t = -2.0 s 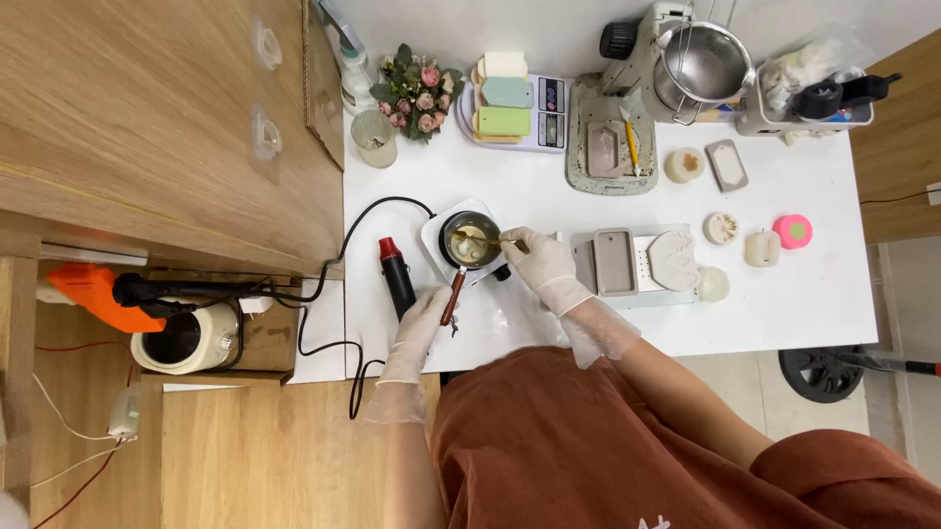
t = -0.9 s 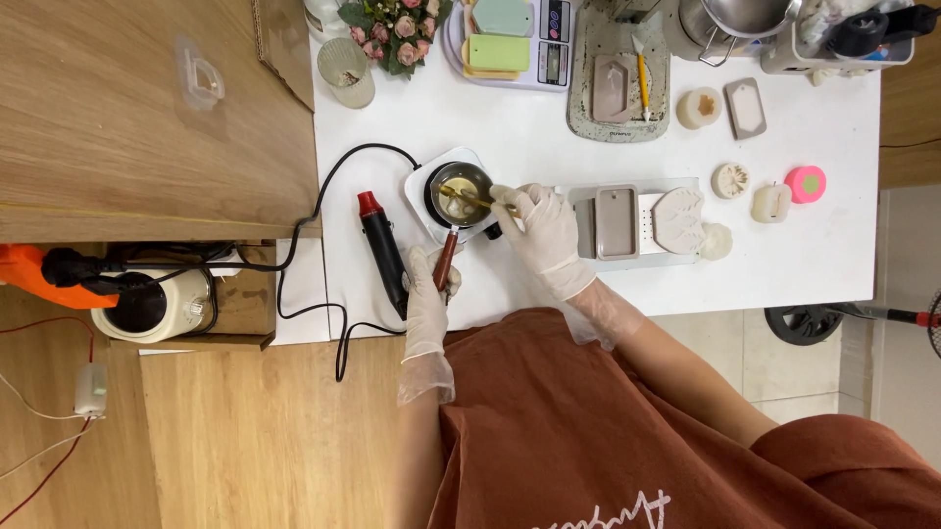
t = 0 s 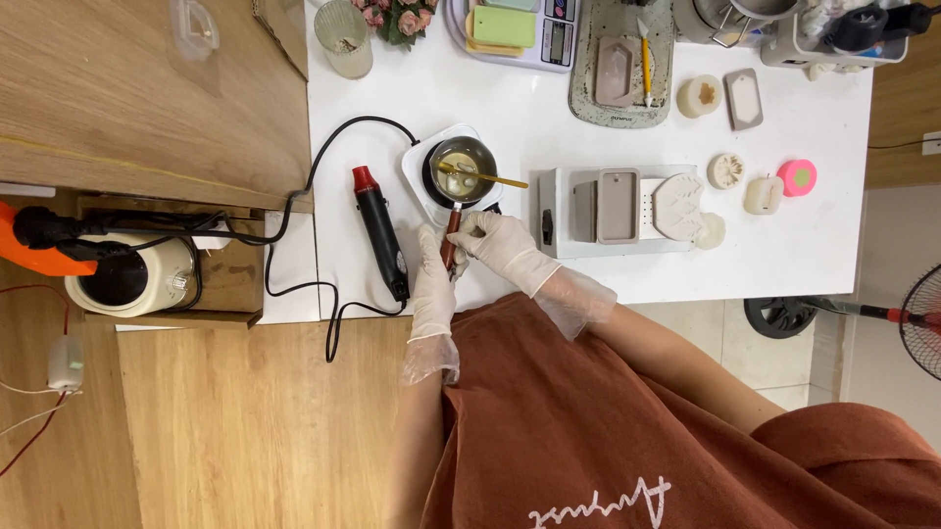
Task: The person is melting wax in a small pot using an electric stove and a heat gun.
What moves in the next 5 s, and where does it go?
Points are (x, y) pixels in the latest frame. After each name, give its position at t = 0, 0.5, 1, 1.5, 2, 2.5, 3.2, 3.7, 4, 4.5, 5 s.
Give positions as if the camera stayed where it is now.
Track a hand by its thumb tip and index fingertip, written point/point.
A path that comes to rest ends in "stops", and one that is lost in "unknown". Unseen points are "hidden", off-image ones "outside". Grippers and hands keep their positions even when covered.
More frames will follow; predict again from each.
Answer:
left hand: (421, 228)/(458, 231) (419, 231)/(460, 232) (416, 235)/(457, 231) (415, 238)/(449, 233) (417, 241)/(414, 233) (466, 236)/(471, 230) (464, 234)/(481, 242) stops
right hand: (453, 240)/(465, 246) (452, 247)/(463, 251) (455, 267)/(472, 259) (468, 276)/(482, 260) (496, 228)/(498, 211) (495, 161)/(494, 158) (485, 155)/(479, 163) (482, 160)/(479, 166) (494, 152)/(489, 159) (485, 165)/(484, 172) (490, 167)/(490, 171)

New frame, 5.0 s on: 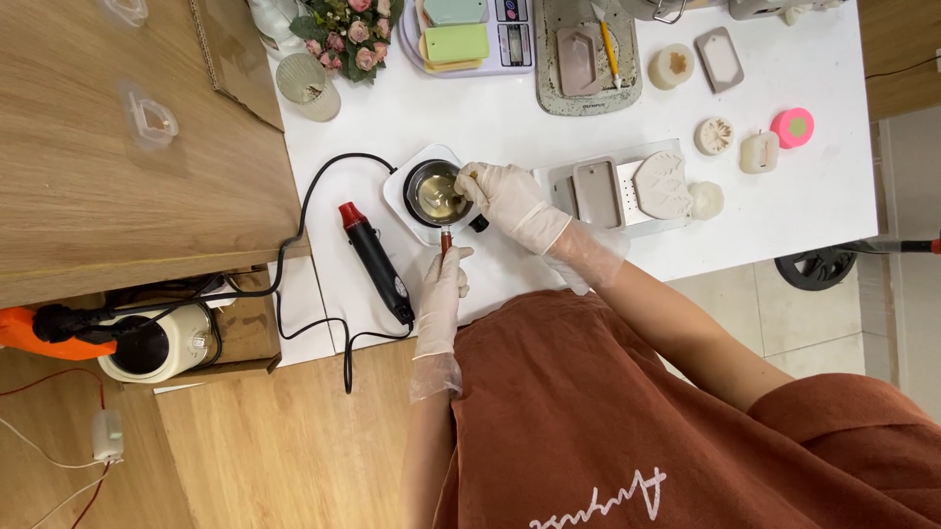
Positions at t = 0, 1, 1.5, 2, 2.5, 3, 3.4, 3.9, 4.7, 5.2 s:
gold stirring spoon: (457, 187) (460, 187) (461, 185) (464, 186) (462, 184) (467, 177) (464, 182) (451, 192) (448, 205) (445, 201)
right hand: (461, 180)/(464, 183) (463, 181)/(466, 185) (465, 180)/(468, 186) (464, 180)/(469, 186) (464, 182)/(467, 186) (469, 177)/(470, 183) (466, 181)/(470, 186) (451, 190)/(453, 189) (441, 199)/(447, 200) (437, 198)/(443, 199)

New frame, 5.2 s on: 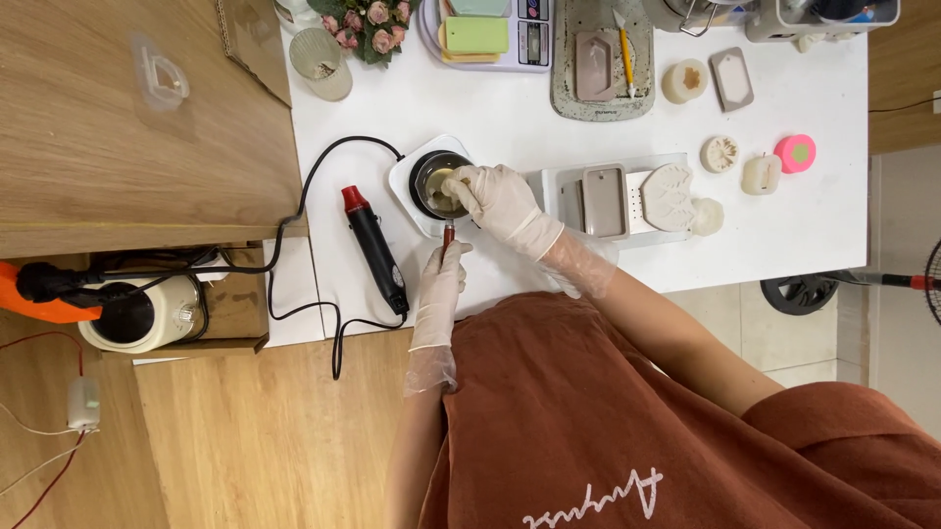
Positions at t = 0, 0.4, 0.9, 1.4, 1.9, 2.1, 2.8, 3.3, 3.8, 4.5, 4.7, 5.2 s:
right hand: (447, 188)/(452, 190) (443, 188)/(450, 189) (453, 185)/(459, 188) (465, 177)/(472, 179) (463, 180)/(467, 183) (460, 180)/(465, 182) (440, 178)/(446, 177) (434, 179)/(437, 177) (440, 181)/(443, 176) (443, 171)/(444, 170) (457, 176)/(459, 177) (455, 182)/(458, 179)

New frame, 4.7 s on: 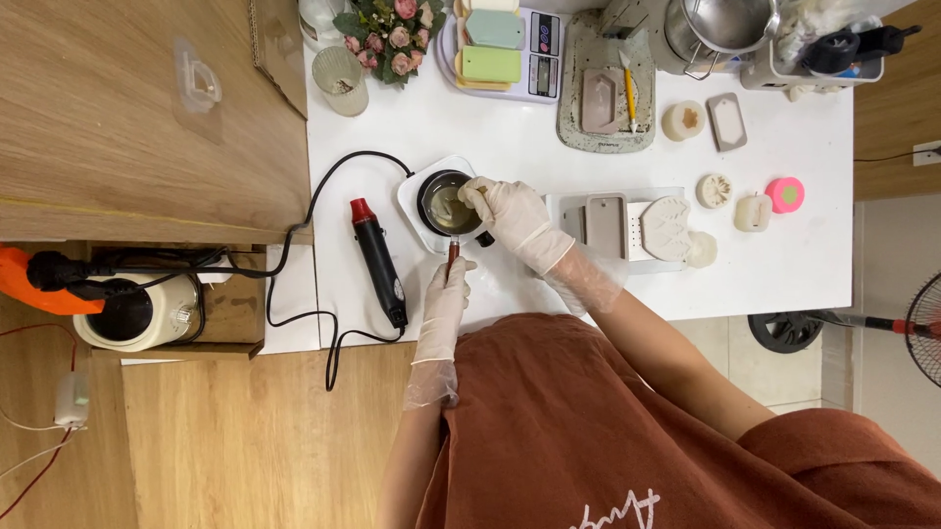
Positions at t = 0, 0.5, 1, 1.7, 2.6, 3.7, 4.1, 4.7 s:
right hand: (469, 195)/(470, 196) (467, 201)/(469, 199) (463, 202)/(466, 200) (475, 208)/(479, 207) (492, 196)/(487, 196) (476, 198)/(477, 195) (460, 186)/(464, 186) (456, 193)/(459, 191)

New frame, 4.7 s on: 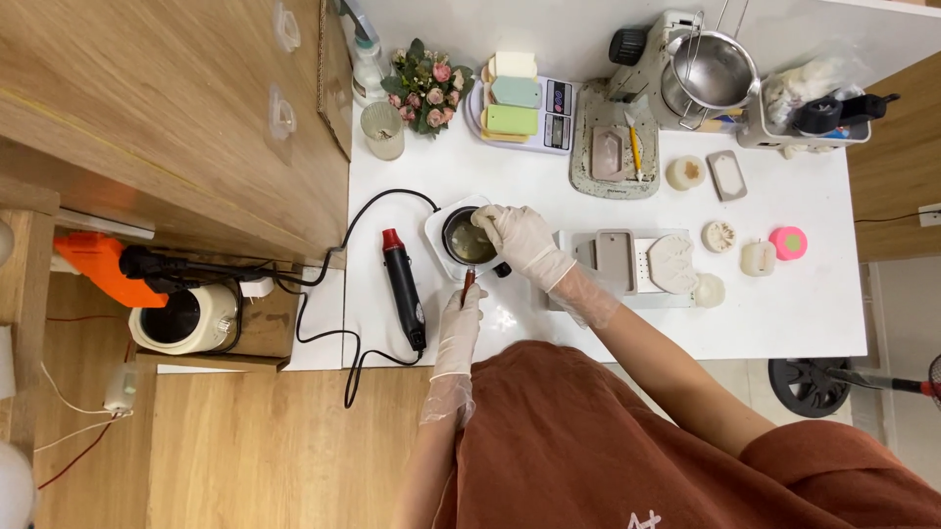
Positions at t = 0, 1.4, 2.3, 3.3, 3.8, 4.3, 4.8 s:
gold stirring spoon: (479, 229) (478, 233) (489, 228) (491, 235) (491, 239) (492, 236) (498, 237)
right hand: (478, 224)/(480, 223) (482, 228)/(483, 230) (489, 226)/(489, 225) (500, 227)/(495, 235) stops

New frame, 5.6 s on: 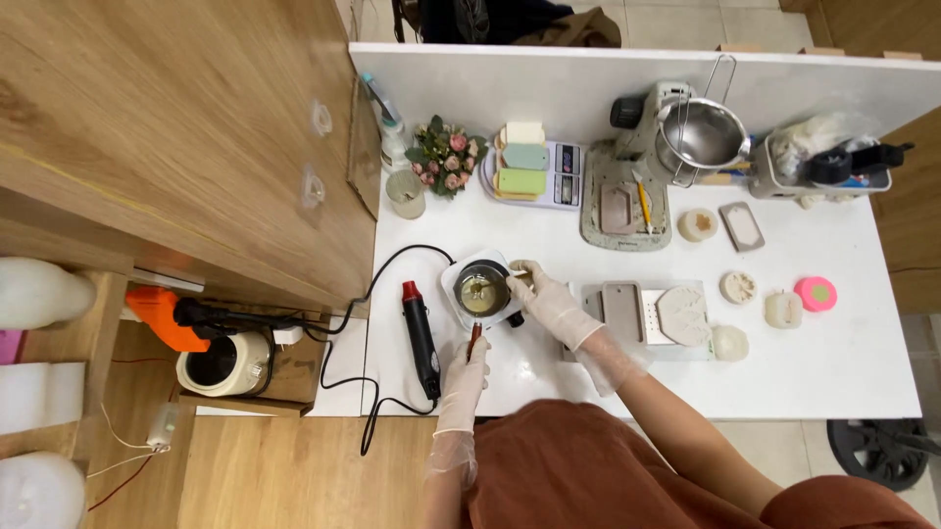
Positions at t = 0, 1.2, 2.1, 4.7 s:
gold stirring spoon: (503, 279) (484, 278) stops
left hand: (483, 341)/(488, 349) (509, 427)/(501, 426) (573, 461)/(566, 457) unknown
right hand: (513, 280)/(515, 267) (561, 279)/(569, 238) (556, 278)/(559, 258) (558, 284)/(567, 258)

